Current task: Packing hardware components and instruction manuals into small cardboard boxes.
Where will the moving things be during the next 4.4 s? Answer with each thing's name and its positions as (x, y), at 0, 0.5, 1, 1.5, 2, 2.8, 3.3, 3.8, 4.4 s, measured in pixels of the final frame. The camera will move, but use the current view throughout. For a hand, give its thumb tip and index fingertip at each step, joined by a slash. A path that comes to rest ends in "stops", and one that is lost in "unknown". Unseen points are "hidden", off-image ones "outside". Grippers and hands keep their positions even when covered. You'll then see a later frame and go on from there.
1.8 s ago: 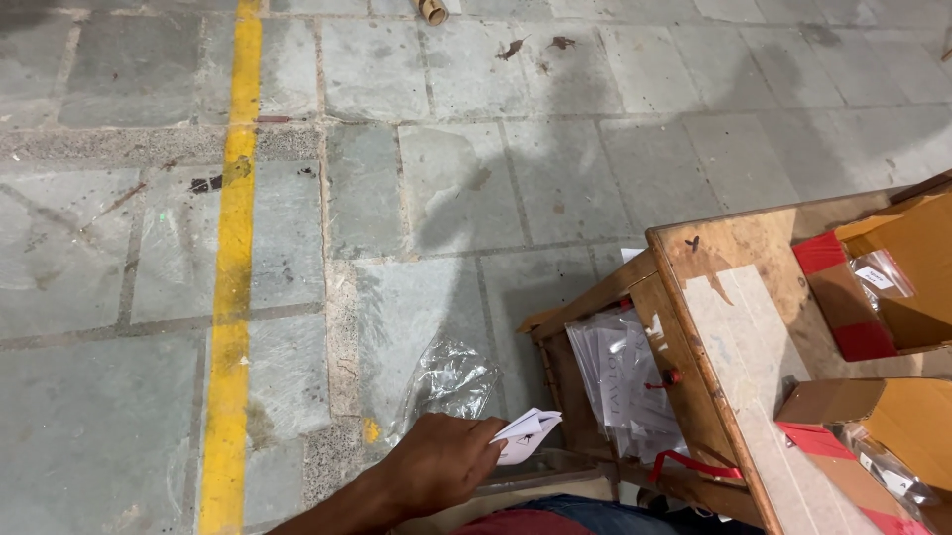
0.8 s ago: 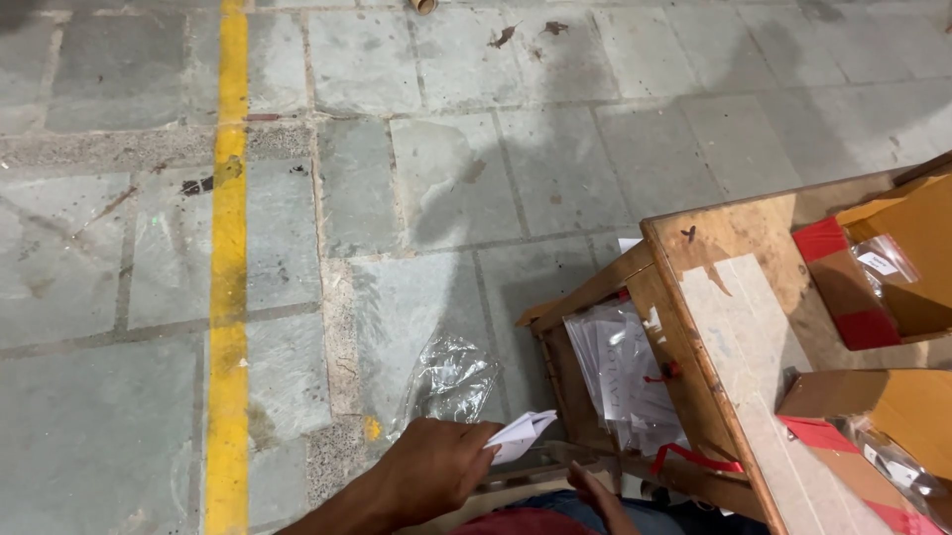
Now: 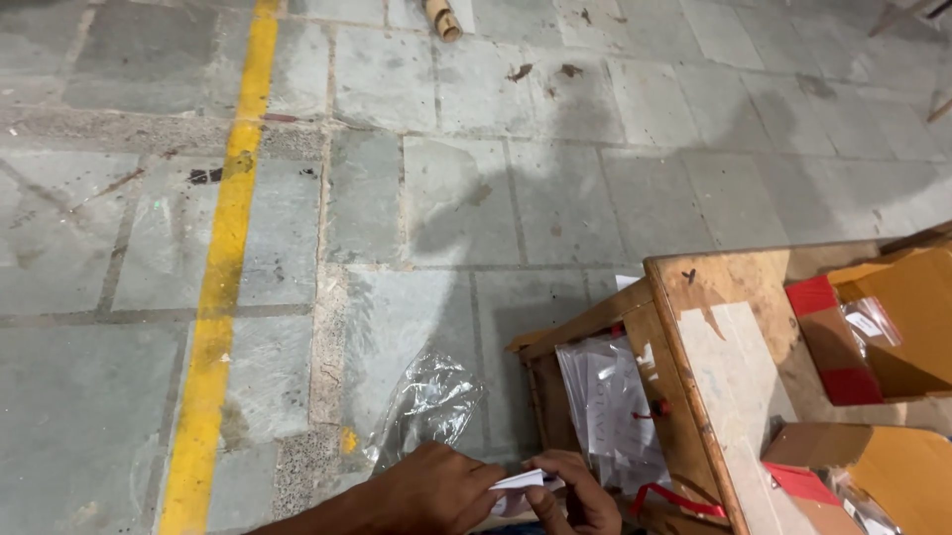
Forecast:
right hand: (531, 490)/(535, 461) (530, 483)/(532, 465) (530, 481)/(528, 465) (533, 473)/(526, 463) (529, 474)/(523, 459) (527, 472)/(517, 460) (533, 473)/(523, 459) (531, 475)/(523, 469) (548, 464)/(537, 468)

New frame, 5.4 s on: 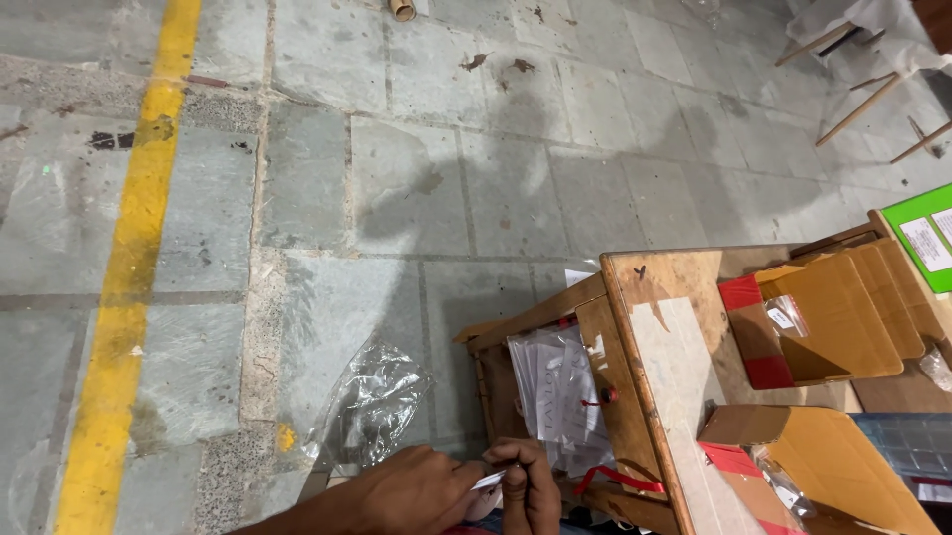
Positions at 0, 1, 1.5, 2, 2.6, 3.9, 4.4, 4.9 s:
folded white instruction manual: (486, 486) (493, 501) (490, 497) (486, 499) (522, 500) (519, 507) (512, 503) (523, 508)
left hand: (470, 501)/(471, 485) (480, 520)/(480, 496) (477, 519)/(473, 497) (481, 520)/(481, 492) (506, 518)/(491, 502) (498, 515)/(484, 500) (481, 495)/(478, 484) (507, 512)/(507, 493)
right hand: (515, 461)/(501, 454) (517, 470)/(505, 482) (512, 472)/(499, 482) (518, 471)/(503, 480) (573, 470)/(551, 477) (577, 473)/(556, 478) (570, 471)/(549, 477) (589, 480)/(567, 483)

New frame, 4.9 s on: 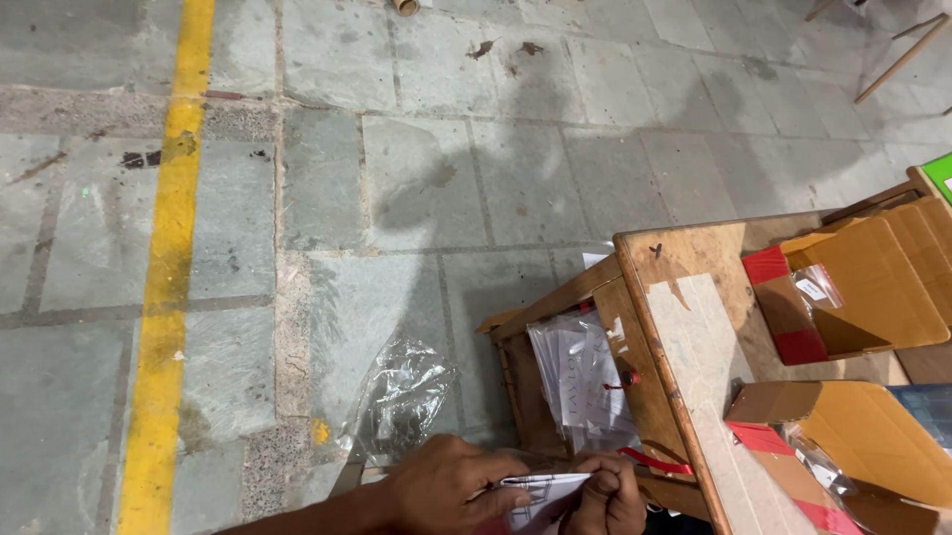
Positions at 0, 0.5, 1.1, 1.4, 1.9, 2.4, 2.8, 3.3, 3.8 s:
folded white instruction manual: (540, 495) (531, 496) (531, 489) (526, 491) (504, 469) (501, 474) (507, 513) (506, 520) (535, 534)
left hand: (522, 500)/(522, 481) (518, 502)/(507, 494) (512, 494)/(483, 489) (509, 487)/(475, 490) (491, 451)/(467, 459) (495, 477)/(471, 477) (495, 523)/(465, 520) (506, 532)/(481, 522) outside

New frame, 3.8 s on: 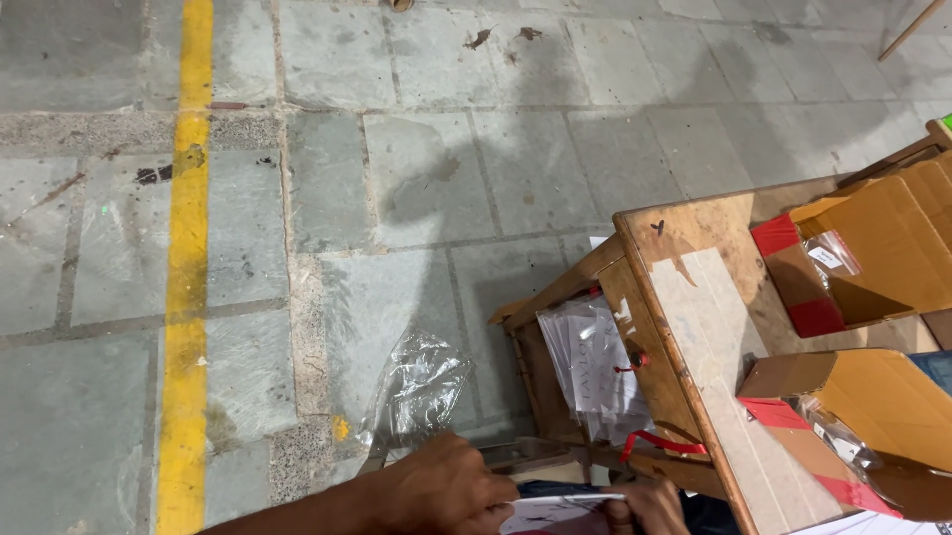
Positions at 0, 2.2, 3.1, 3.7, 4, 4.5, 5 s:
folded white instruction manual: (550, 510) outside outside (851, 462) (842, 455) (806, 439) (824, 445)
small cardboard box with red tape: (840, 428) (840, 428) (840, 428) (840, 428) (867, 441) (833, 443) (828, 447)
left hand: (510, 510)/(485, 513) outside outside (861, 456)/(875, 381) (845, 434)/(870, 406) (856, 444)/(848, 417) (854, 453)/(840, 423)

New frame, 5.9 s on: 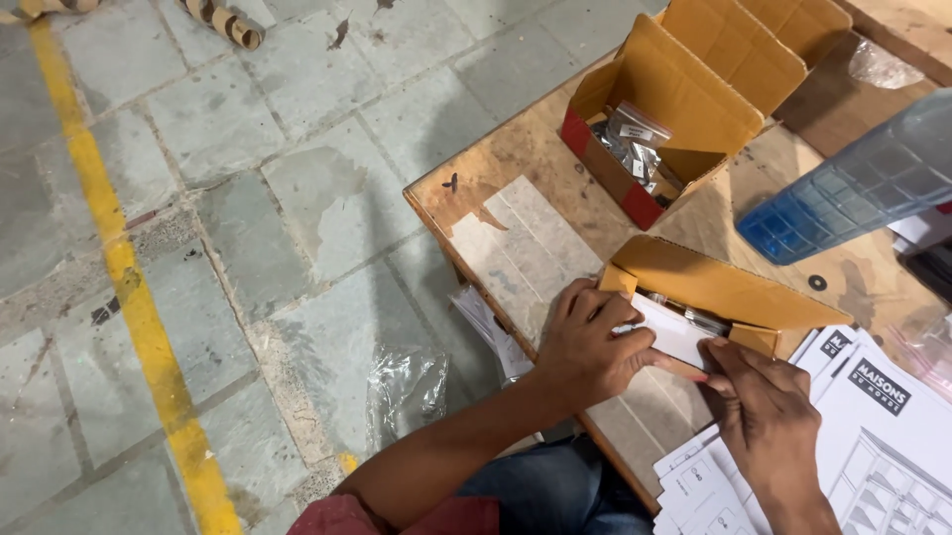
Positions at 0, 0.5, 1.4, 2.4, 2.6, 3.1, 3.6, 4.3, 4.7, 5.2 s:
folded white instruction manual: (672, 331) (682, 338) (672, 380) (672, 380) (672, 380) (672, 380) hidden hidden hidden hidden
small cardboard box with red tape: (696, 315) (710, 319) (682, 349) (663, 356) (679, 367) (693, 385) (714, 379) (685, 363) (685, 364) (677, 364)
left hand: (665, 362)/(643, 342) (665, 366)/(654, 350) (678, 391)/(662, 367) (600, 347)/(630, 339) (634, 350)/(676, 375) (642, 363)/(682, 383) (643, 381)/(672, 378) (648, 386)/(686, 364) (647, 389)/(687, 377) (646, 401)/(698, 362)
right hand: (708, 377)/(713, 345) (730, 405)/(716, 366) (771, 387)/(795, 346) (755, 425)/(702, 367) (747, 411)/(710, 359) (733, 376)/(736, 359) (734, 418)/(729, 356) (720, 425)/(699, 376) (717, 436)/(699, 383) (704, 433)/(689, 377)

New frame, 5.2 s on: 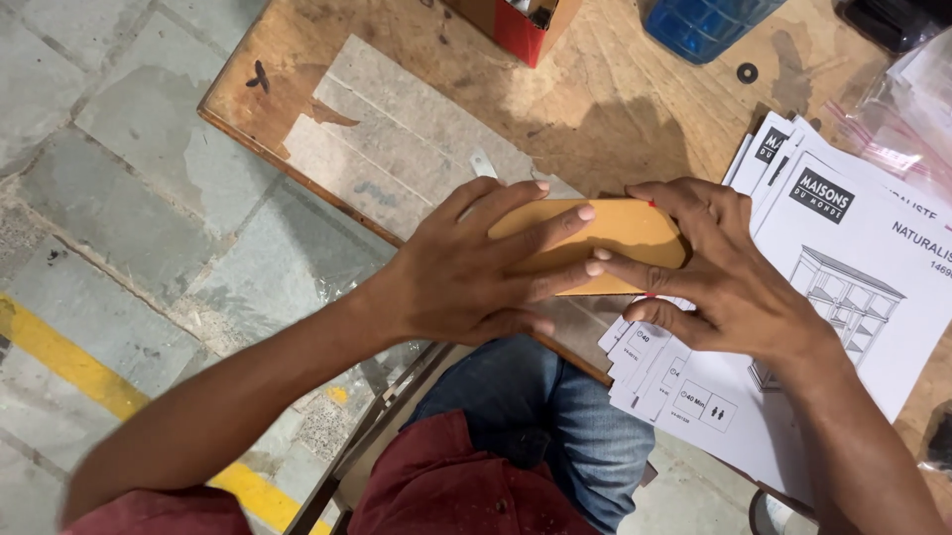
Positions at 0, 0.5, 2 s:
small cardboard box with red tape: (591, 247) (579, 244) (584, 158)
left hand: (555, 319)/(599, 265) (542, 300)/(594, 249) (543, 204)/(591, 147)
right hand: (627, 323)/(598, 273) (630, 300)/(585, 229) (604, 230)/(597, 143)

